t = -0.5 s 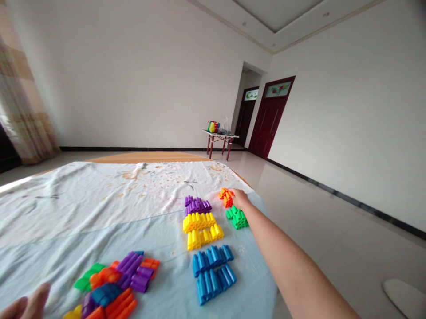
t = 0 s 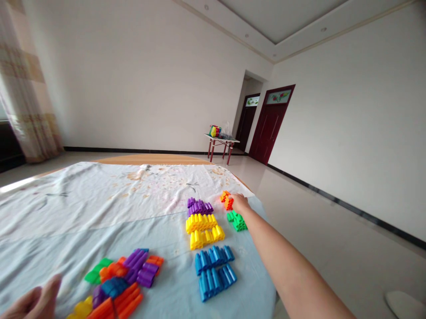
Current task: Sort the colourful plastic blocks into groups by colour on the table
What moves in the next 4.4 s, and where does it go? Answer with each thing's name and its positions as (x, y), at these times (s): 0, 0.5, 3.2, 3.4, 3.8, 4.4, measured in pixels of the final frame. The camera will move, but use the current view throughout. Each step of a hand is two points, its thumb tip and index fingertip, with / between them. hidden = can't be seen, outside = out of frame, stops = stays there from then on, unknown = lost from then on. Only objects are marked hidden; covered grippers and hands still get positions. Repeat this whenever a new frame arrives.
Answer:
purple plastic block: (146, 275) (146, 275) (202, 209) (202, 209) (198, 213) (198, 213)
right hand: (233, 202)/(228, 200) (212, 203)/(204, 200) (209, 204)/(209, 206) (209, 203)/(209, 205) (205, 203)/(203, 204) (149, 279)/(143, 266)

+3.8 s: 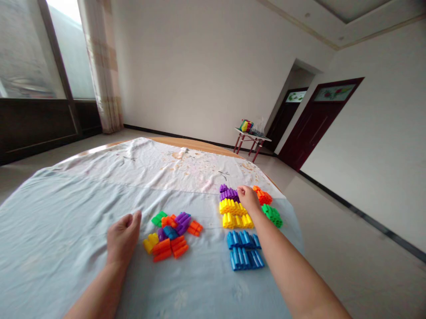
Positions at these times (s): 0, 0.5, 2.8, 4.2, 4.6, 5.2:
orange plastic block: (195, 229) (194, 229) (272, 193) (269, 195) (269, 195) hidden
right hand: (239, 190)/(236, 190) (194, 234)/(189, 223) (274, 197)/(271, 187) (271, 194)/(267, 188) (243, 200)/(237, 196) (172, 254)/(177, 231)

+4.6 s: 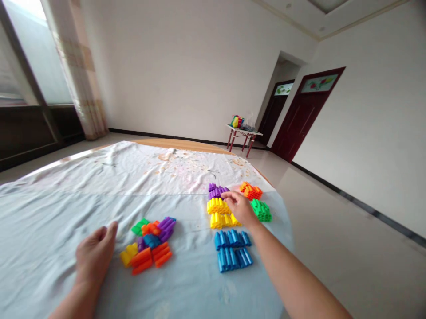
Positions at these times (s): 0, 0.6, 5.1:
orange plastic block: (161, 254) (162, 254) (243, 186)
right hand: (228, 199)/(222, 196) (150, 268)/(156, 241) (245, 184)/(239, 182)

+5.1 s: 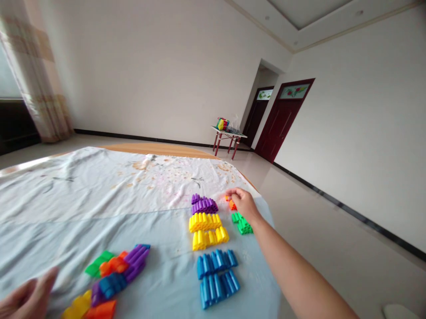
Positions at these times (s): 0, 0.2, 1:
right hand: (232, 196)/(225, 194) (186, 245)/(175, 246) (147, 268)/(150, 243)

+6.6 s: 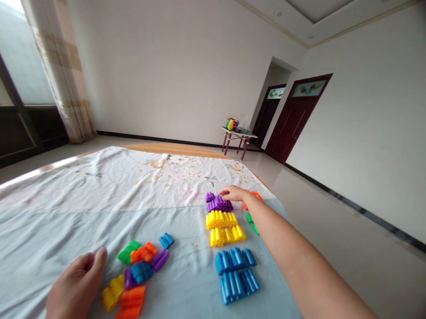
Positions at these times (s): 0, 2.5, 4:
purple plastic block: (129, 278) (129, 278) (137, 283)
right hand: (226, 199)/(219, 196) (226, 202)/(222, 200) (141, 283)/(119, 289)

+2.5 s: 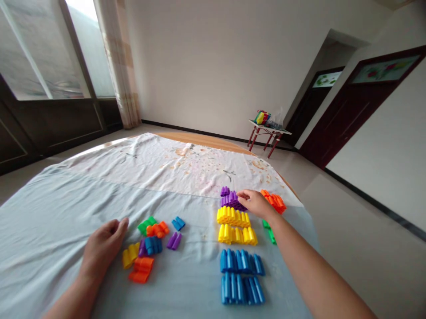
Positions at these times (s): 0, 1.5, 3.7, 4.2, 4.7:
purple plastic block: (142, 248) (148, 254) (232, 188) (232, 193) (232, 193)
right hand: (238, 200)/(234, 197) (149, 255)/(132, 254) (234, 193)/(228, 185) (237, 192)/(230, 189) (225, 183)/(218, 178)

